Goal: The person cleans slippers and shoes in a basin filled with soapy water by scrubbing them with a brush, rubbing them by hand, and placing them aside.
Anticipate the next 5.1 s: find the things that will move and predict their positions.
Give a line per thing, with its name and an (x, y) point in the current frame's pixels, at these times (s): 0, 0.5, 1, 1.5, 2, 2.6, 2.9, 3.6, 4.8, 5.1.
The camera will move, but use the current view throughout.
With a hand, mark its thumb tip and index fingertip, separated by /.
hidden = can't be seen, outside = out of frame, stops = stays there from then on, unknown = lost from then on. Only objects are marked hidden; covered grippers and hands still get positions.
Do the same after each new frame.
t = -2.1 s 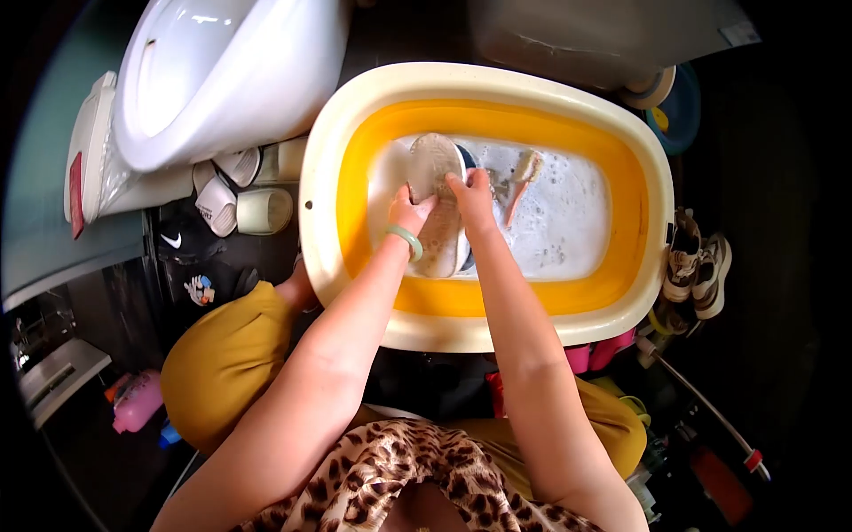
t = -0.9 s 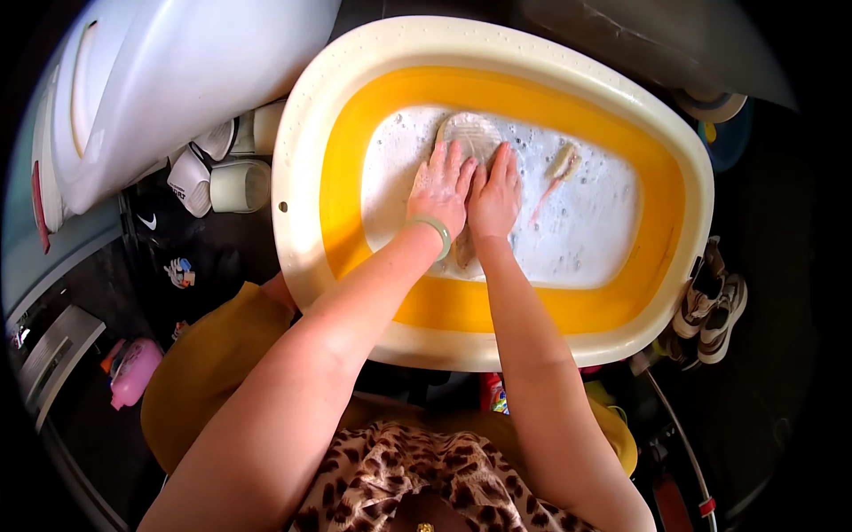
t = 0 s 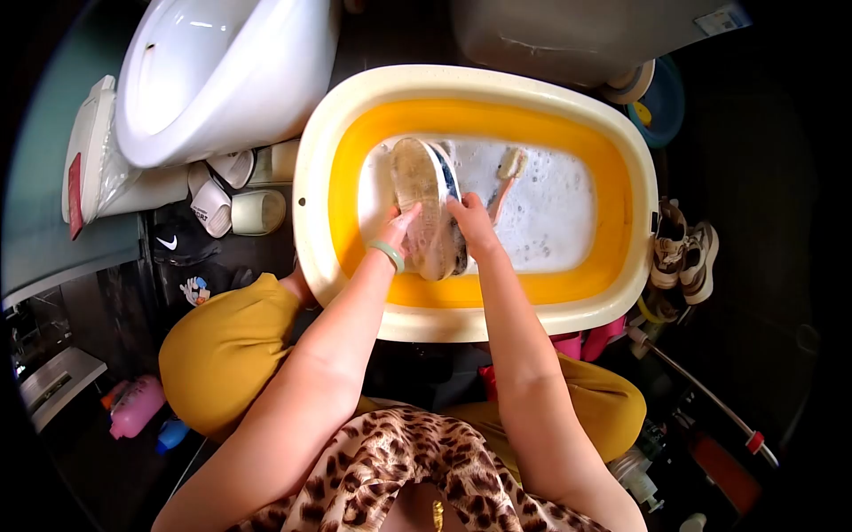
blue fabric slipper with white sole: (459, 239) (492, 237) (520, 222) (479, 228) (502, 196) (510, 184) (516, 201) (524, 218) (518, 224) (553, 196)
blue fabric slipper with white sole: (426, 207) (454, 215) (413, 226) (396, 217) stops
left hand: (407, 182)/(401, 177) (422, 183)/(428, 185) (395, 180)/(399, 177) (499, 143)/(477, 118) (449, 77)/(454, 85) (499, 91)/(475, 100) (530, 100)/(507, 106) (542, 99)/(523, 113) (484, 76)/(516, 105) (584, 126)/(535, 75)
right hand: (436, 176)/(437, 176) (481, 181)/(490, 174) (531, 192)/(535, 189) (473, 201)/(495, 185) (522, 171)/(523, 149) (521, 106)/(551, 79) (549, 104)/(551, 80) (581, 106)/(543, 100) (598, 121)/(546, 123) (637, 115)/(587, 129)

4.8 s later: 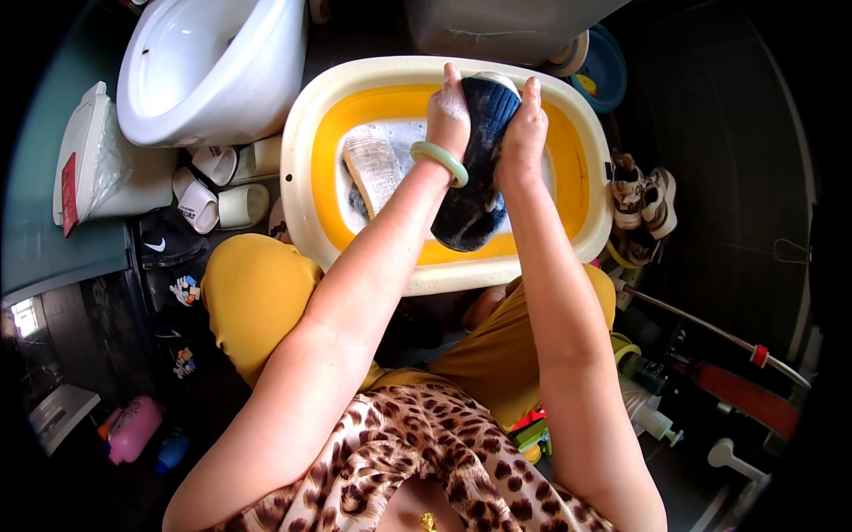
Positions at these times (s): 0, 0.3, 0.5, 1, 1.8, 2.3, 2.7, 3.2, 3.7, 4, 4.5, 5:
blue fabric slipper with white sole: (479, 160) (503, 127) (488, 117) (501, 146) (496, 146) (494, 148) (493, 151) (500, 127) (501, 89) (504, 83) (521, 83) (537, 76)
left hand: (433, 44)/(463, 68) (513, 62)/(470, 33) (519, 69)/(466, 24) (528, 57)/(487, 48) (474, 38)/(475, 38) (465, 33)/(480, 40) (466, 29)/(495, 51) (488, 81)/(463, 73) (485, 66)/(467, 80) (490, 59)/(469, 70) (504, 58)/(492, 66) (506, 53)/(492, 65)
right hand: (529, 63)/(488, 73) (560, 54)/(523, 75) (553, 44)/(513, 60) (556, 71)/(524, 64) (545, 59)/(513, 56) (545, 58)/(509, 55) (542, 57)/(508, 52) (575, 46)/(533, 39) (502, 63)/(489, 58) (512, 56)/(476, 64) (529, 59)/(490, 57) (545, 63)/(505, 49)

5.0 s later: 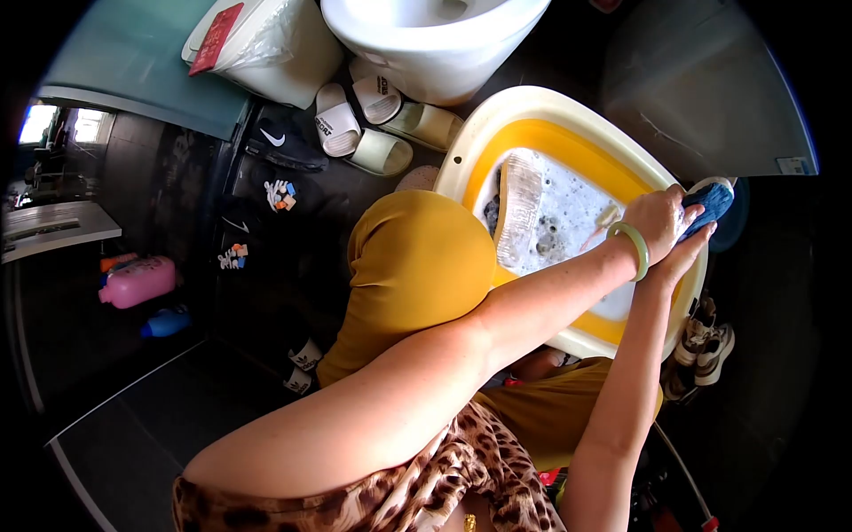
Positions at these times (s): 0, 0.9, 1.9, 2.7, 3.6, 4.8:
blue fabric slipper with white sole: (690, 217) (666, 222) (677, 237) (681, 185) (694, 202) (688, 192)
left hand: (684, 189)/(665, 188) (676, 164)/(669, 170) (687, 237)/(673, 209) (697, 198)/(647, 139) (667, 157)/(657, 170) (693, 209)/(671, 163)
right hand: (699, 208)/(677, 176) (697, 207)/(672, 184) (725, 232)/(709, 201) (707, 202)/(679, 192) (709, 215)/(690, 183) (713, 200)/(707, 189)

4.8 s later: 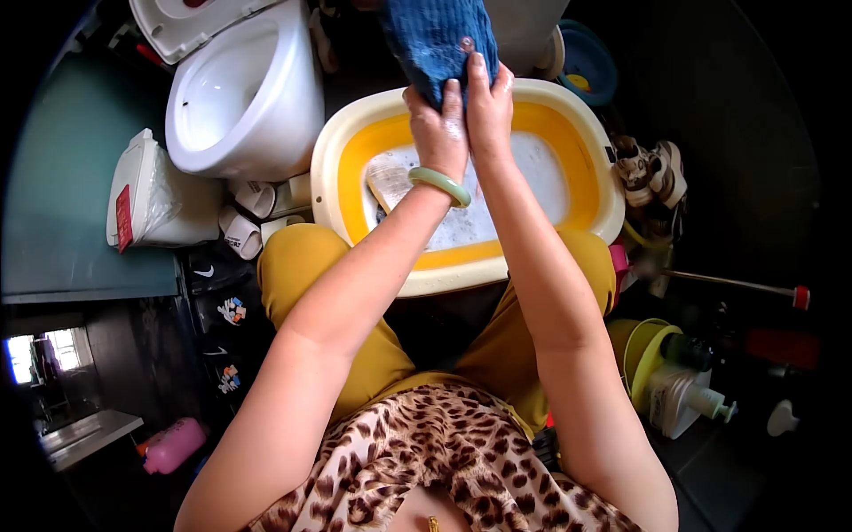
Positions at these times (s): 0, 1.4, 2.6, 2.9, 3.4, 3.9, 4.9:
blue fabric slipper with white sole: (447, 53) (473, 56) (464, 43) (445, 56) (418, 124) (484, 136) (667, 178)
left hand: (445, 57)/(415, 52) (445, 47)/(445, 64) (424, 37)/(440, 50) (417, 46)/(433, 59) (392, 94)/(393, 109) (437, 133)/(430, 131) (401, 173)/(404, 171)
right hand: (464, 35)/(481, 37) (499, 49)/(463, 52) (485, 61)/(459, 64) (487, 69)/(448, 80) (462, 138)/(463, 138) (517, 126)/(518, 117) (677, 164)/(672, 165)

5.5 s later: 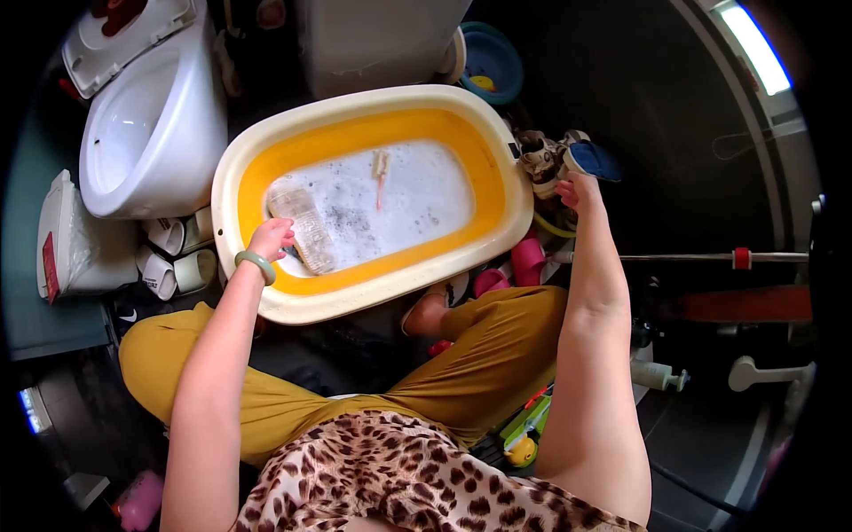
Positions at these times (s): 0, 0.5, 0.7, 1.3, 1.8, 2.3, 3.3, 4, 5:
blue fabric slipper with white sole: (302, 226) (295, 212) (295, 209) (334, 168) (322, 131) (329, 121) (333, 132) (323, 141) (326, 114)
left hand: (283, 198)/(285, 201) (274, 200)/(260, 208) (273, 205)/(277, 207) (310, 124)/(312, 128) (322, 74)/(300, 75) (344, 69)/(325, 60) (359, 55)/(331, 77) (316, 37)/(333, 65) (352, 60)/(315, 41)
right hand: (555, 151)/(555, 153) (343, 202)/(348, 180) (298, 237)/(305, 199) (357, 193)/(347, 175) (342, 63)/(369, 52) (376, 44)/(348, 55) (389, 55)/(358, 61) (382, 51)/(350, 52) (389, 49)/(359, 71)

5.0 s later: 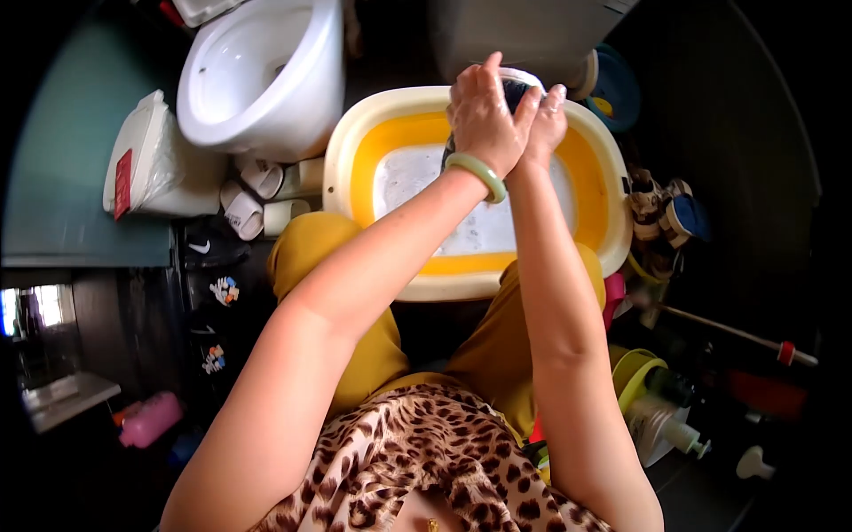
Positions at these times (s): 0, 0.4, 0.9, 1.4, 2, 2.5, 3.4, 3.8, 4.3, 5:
blue fabric slipper with white sole: (503, 122) (510, 148) (514, 143) (508, 151) (505, 157) (480, 132) (505, 143) (506, 138) (507, 138) (519, 77)
left hand: (524, 72)/(489, 40) (514, 43)/(493, 52) (490, 38)/(501, 58) (501, 48)/(500, 50) (503, 44)/(499, 54) (423, 24)/(438, 44) (476, 21)/(495, 47) (495, 16)/(513, 49) (493, 19)/(506, 47) (484, 56)/(469, 56)
right hand: (547, 67)/(512, 78) (558, 69)/(523, 72) (560, 65)/(529, 67) (552, 63)/(521, 65) (545, 61)/(514, 60) (483, 59)/(511, 53) (546, 59)/(505, 61) (548, 58)/(514, 57) (560, 68)/(520, 78) (530, 55)/(513, 59)

